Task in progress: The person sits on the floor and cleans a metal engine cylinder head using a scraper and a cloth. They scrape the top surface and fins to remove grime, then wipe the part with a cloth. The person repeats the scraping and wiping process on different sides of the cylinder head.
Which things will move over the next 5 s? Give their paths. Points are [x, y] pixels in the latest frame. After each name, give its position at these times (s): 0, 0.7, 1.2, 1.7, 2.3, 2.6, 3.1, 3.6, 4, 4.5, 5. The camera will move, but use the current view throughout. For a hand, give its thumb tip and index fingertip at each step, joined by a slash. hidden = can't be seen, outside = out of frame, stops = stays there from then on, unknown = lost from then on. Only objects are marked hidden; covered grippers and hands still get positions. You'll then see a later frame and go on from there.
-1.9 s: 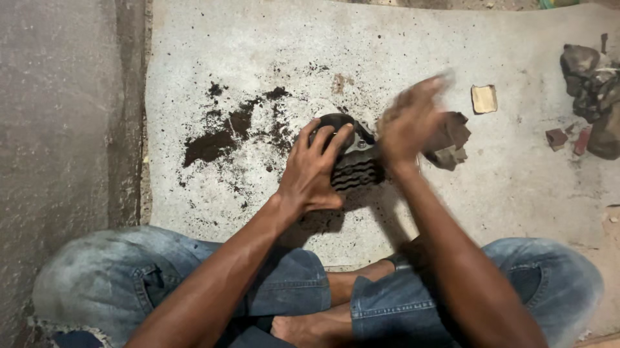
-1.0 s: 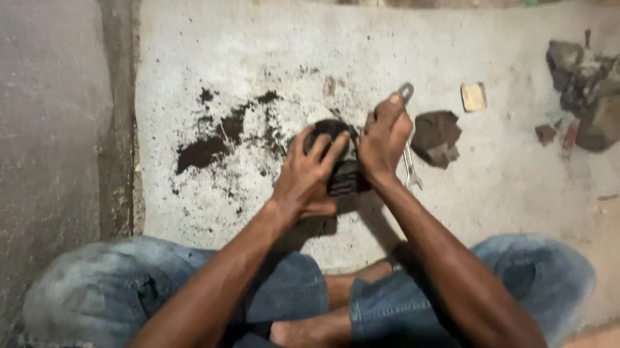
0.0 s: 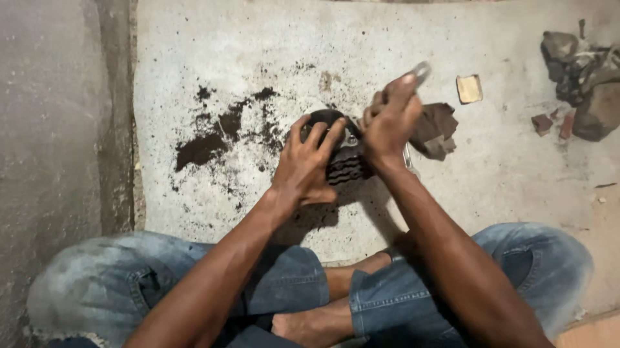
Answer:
finned metal engine cylinder: [339, 153] [344, 143] [343, 149] [331, 147] [331, 145] [329, 143] [336, 144] [331, 144] [335, 143] [331, 128] [328, 133]
flat metal scraper blade: [405, 89] [427, 101] [408, 108] [352, 108] [339, 106] [336, 105] [386, 115] [336, 106] [370, 87] [296, 152] [417, 97]
left hand: [328, 198]/[340, 121] [323, 175]/[333, 99] [342, 180]/[332, 106] [334, 174]/[331, 100] [332, 173]/[331, 100] [331, 172]/[327, 100] [332, 175]/[327, 102] [329, 173]/[328, 101] [327, 170]/[329, 101] [329, 155]/[328, 98] [343, 157]/[300, 118]
right hand: [415, 76]/[390, 105] [467, 64]/[428, 81] [462, 57]/[418, 82] [373, 67]/[355, 108] [361, 71]/[346, 116] [352, 68]/[346, 115] [447, 53]/[416, 96] [346, 76]/[346, 115] [385, 59]/[372, 105] [305, 159]/[314, 175] [473, 60]/[411, 69]

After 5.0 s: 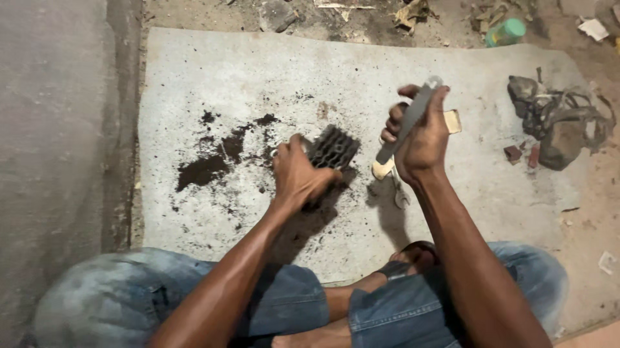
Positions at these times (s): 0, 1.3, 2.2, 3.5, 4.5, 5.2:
finned metal engine cylinder: [327, 155] [341, 179] [345, 182] [338, 177] [326, 171] [332, 177]
flat metal scraper blade: [409, 121] [402, 136] [371, 160] [377, 148] [366, 153] [360, 177]
left hand: [343, 175]/[302, 141] [344, 219]/[340, 160] [348, 223]/[340, 147] [336, 209]/[327, 133] [299, 196]/[325, 148] [313, 201]/[334, 153]
right hand: [453, 91]/[403, 98] [455, 109]/[415, 134] [423, 123]/[399, 133] [400, 119]/[391, 133] [375, 157]/[371, 147] [370, 180]/[375, 181]

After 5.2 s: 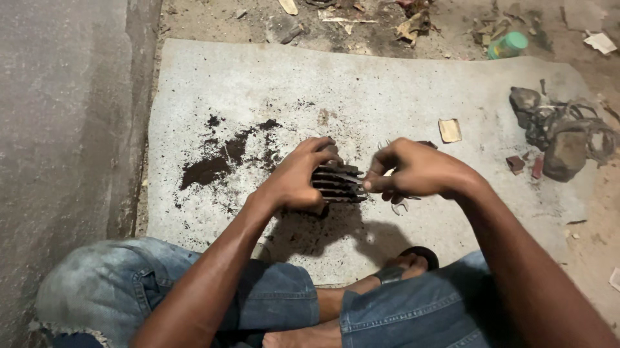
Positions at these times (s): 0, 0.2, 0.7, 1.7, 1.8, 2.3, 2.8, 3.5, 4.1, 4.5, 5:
finned metal engine cylinder: [331, 182] [332, 179] [330, 176] [326, 171] [325, 171] [328, 174] [334, 175] stops
flat metal scraper blade: [356, 181] [346, 172] [350, 171] [343, 170] [344, 171] [347, 173] [349, 168] [353, 173] [348, 172] [344, 173] [354, 174]
left hand: [313, 204]/[334, 160] [318, 203]/[332, 158] [321, 199]/[332, 156] [320, 193]/[329, 154] [320, 193]/[327, 153] [324, 192]/[330, 155] [327, 199]/[333, 159] [325, 202]/[340, 159] [328, 203]/[339, 155] [332, 200]/[339, 156] [335, 202]/[339, 157]
right hand: [366, 182]/[371, 185] [349, 184]/[343, 171] [351, 185]/[347, 175] [341, 182]/[340, 169] [341, 182]/[341, 170] [342, 183]/[340, 170] [349, 172]/[345, 166] [353, 182]/[348, 173] [356, 184]/[350, 176] [349, 185]/[345, 173] [358, 181]/[353, 175]

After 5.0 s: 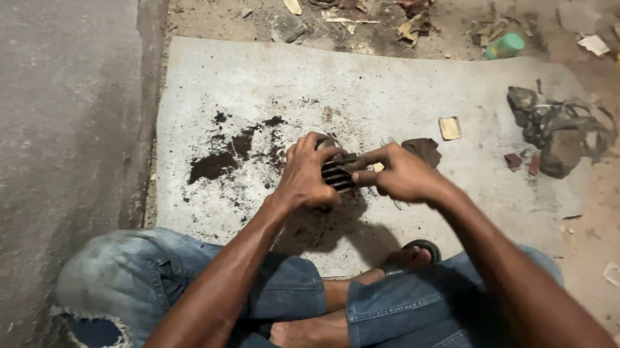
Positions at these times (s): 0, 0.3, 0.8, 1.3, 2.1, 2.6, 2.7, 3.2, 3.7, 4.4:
finned metal engine cylinder: [335, 173] [331, 171] [333, 172] [333, 170] [330, 171] [335, 168] [335, 167] [329, 162] [324, 175] [318, 174]
flat metal scraper blade: [354, 169] [350, 174] [349, 168] [345, 168] [346, 172] [350, 181] [352, 180] [341, 205] [357, 174] [337, 169]
left hand: [336, 198]/[338, 153] [335, 191]/[338, 151] [333, 198]/[338, 157] [335, 197]/[337, 155] [333, 190]/[337, 152] [336, 189]/[337, 154] [337, 184]/[336, 153] [335, 182]/[325, 153] [315, 182]/[329, 149] [318, 185]/[328, 152]
right hand: [358, 177]/[353, 170] [345, 178]/[341, 166] [348, 177]/[343, 166] [349, 180]/[346, 173] [345, 178]/[341, 168] [348, 183]/[350, 166] [349, 182]/[351, 165] [340, 200]/[351, 179] [360, 185]/[361, 172] [340, 175]/[340, 167]

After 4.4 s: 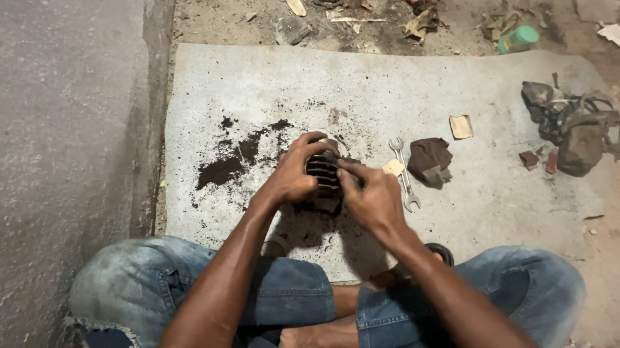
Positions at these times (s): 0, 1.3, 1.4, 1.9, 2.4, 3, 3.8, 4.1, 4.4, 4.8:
finned metal engine cylinder: [323, 175] [331, 175] [331, 174] [332, 169] [326, 172] [329, 165] [329, 172] [340, 182] stops
flat metal scraper blade: [342, 169] [349, 170] [350, 169] [358, 173] [348, 167] [345, 173] [358, 168] [363, 169] [365, 176] [361, 178]
left hand: [323, 187]/[333, 153] [329, 185]/[346, 148] [336, 184]/[346, 148] [320, 175]/[332, 145] [321, 181]/[330, 147] [316, 178]/[327, 144] [323, 179]/[331, 153] [335, 203]/[350, 163] [326, 197]/[343, 159] [335, 203]/[345, 161]
right hand: [345, 176]/[345, 168] [351, 183]/[346, 169] [348, 178]/[344, 165] [353, 182]/[353, 164] [349, 176]/[342, 165] [337, 177]/[342, 159] [362, 177]/[353, 171] [368, 178]/[364, 176] [368, 184]/[365, 185] [366, 185]/[361, 186]

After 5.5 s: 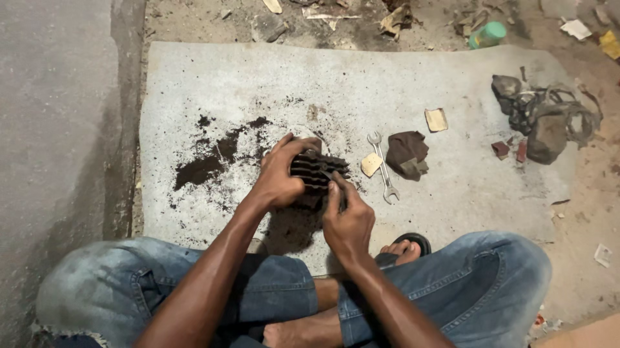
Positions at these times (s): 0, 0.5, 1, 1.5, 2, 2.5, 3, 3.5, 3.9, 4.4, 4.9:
finned metal engine cylinder: [312, 173] [317, 168] [302, 167] [305, 188] [294, 191] [296, 189] [299, 184] [304, 181] [308, 179] [320, 185] [315, 175]
flat metal scraper blade: [336, 186] [345, 182] [360, 161] [341, 195] [332, 200] [330, 199] [328, 190] [325, 190] [330, 188] [340, 186] [336, 181]
left hand: [301, 183]/[316, 152] [312, 182]/[314, 150] [290, 177]/[302, 146] [290, 192]/[312, 163] [289, 175]/[284, 144] [290, 169]/[282, 147] [292, 162]/[284, 146] [303, 161]/[286, 148] [303, 160]/[289, 151] [322, 163]/[309, 156] [308, 159]/[291, 146]
right hand: [333, 186]/[337, 172] [342, 182]/[350, 161] [350, 166]/[351, 147] [336, 206]/[334, 202] [329, 211]/[327, 208] [329, 212]/[329, 206] [328, 200]/[326, 195] [330, 197]/[330, 193] [328, 199]/[329, 192] [341, 195]/[342, 191] [345, 184]/[337, 188]

